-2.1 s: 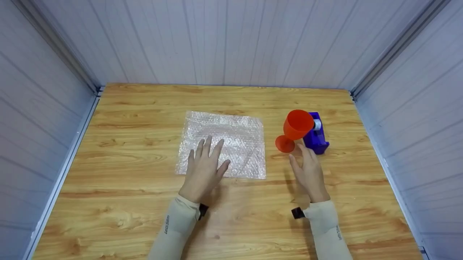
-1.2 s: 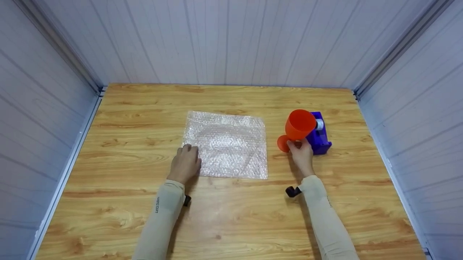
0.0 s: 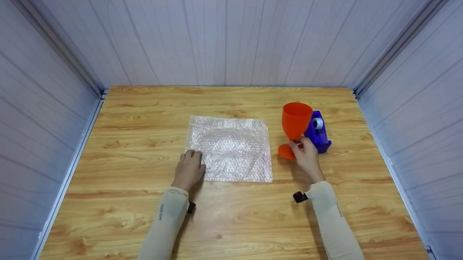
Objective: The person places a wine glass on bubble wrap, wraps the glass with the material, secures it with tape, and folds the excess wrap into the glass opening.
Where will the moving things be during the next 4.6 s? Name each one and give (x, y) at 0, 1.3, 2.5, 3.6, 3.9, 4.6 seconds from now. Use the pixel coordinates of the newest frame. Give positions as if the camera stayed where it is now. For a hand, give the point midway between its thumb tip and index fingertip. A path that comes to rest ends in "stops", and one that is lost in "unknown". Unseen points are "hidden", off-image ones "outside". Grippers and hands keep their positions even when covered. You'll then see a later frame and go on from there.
orange plastic wine glass: (294, 131) (283, 139) (262, 146) (223, 154) (219, 161) (216, 163)
clear bubble wrap sheet: (229, 149) (244, 160) (249, 165) stops
left hand: (201, 158) (216, 171) (205, 166) stops
right hand: (288, 140) (281, 153) (261, 160) (222, 167) (218, 174) (213, 176)

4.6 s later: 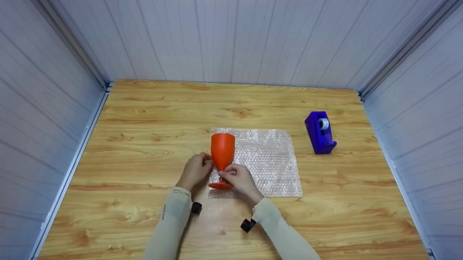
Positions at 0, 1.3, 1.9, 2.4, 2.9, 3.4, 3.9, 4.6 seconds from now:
left hand: (209, 160) (209, 152) (210, 148) (213, 145) (214, 145) (215, 144) (215, 146) (219, 144)
right hand: (218, 173) (229, 157) (227, 156) (229, 154) stops

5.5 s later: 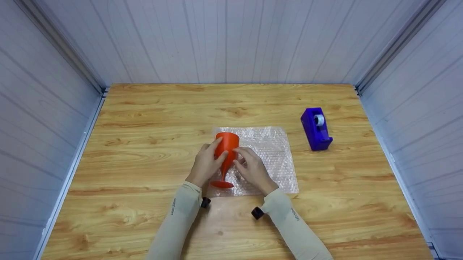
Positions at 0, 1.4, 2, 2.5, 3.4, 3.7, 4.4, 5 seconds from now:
orange plastic wine glass: (226, 158) (229, 156) (230, 155) (233, 155) (235, 155) (236, 155) (239, 155) (242, 155)
left hand: (223, 144) (224, 143) (218, 142) (221, 141) (223, 143) (225, 143) (230, 142) (235, 141)
right hand: (232, 154) (234, 155) (236, 154) (236, 151) (238, 151) (240, 151) (244, 150) (245, 148)

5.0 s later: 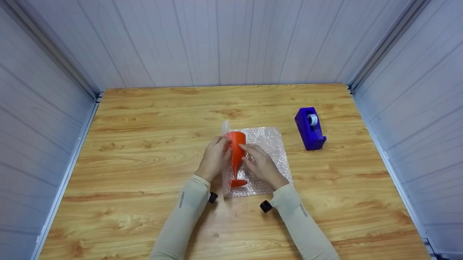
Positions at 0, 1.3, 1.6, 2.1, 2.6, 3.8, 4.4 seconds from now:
orange plastic wine glass: (237, 157) (241, 157) (241, 156) (242, 156) (242, 156) (243, 156) (246, 156)
left hand: (229, 143) (238, 142) (237, 141) (235, 140) (234, 140) (239, 140) (242, 140)
right hand: (239, 150) (242, 149) (243, 148) (243, 149) (243, 150) (246, 149) (250, 146)

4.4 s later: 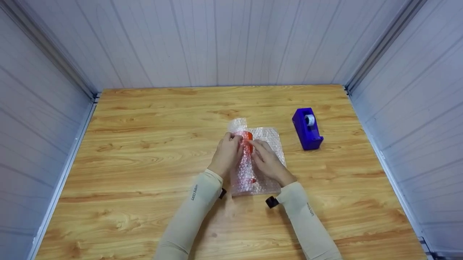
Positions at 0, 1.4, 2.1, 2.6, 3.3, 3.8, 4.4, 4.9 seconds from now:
right hand: (247, 146) (249, 149) (244, 155) (243, 157) (248, 156) (249, 153) stops

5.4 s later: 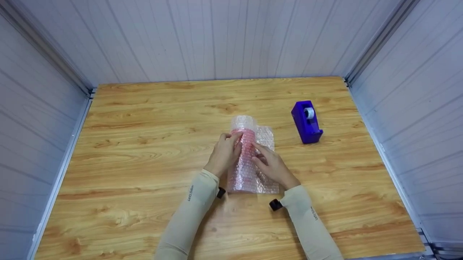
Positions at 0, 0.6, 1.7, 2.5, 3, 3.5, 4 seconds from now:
orange plastic wine glass: (244, 154) (245, 154) (249, 154) (252, 153) stops
left hand: (239, 136) (242, 137) (251, 137) (253, 137) (255, 137) (248, 136) (249, 137)
right hand: (250, 149) (252, 149) (256, 150) (260, 145) stops

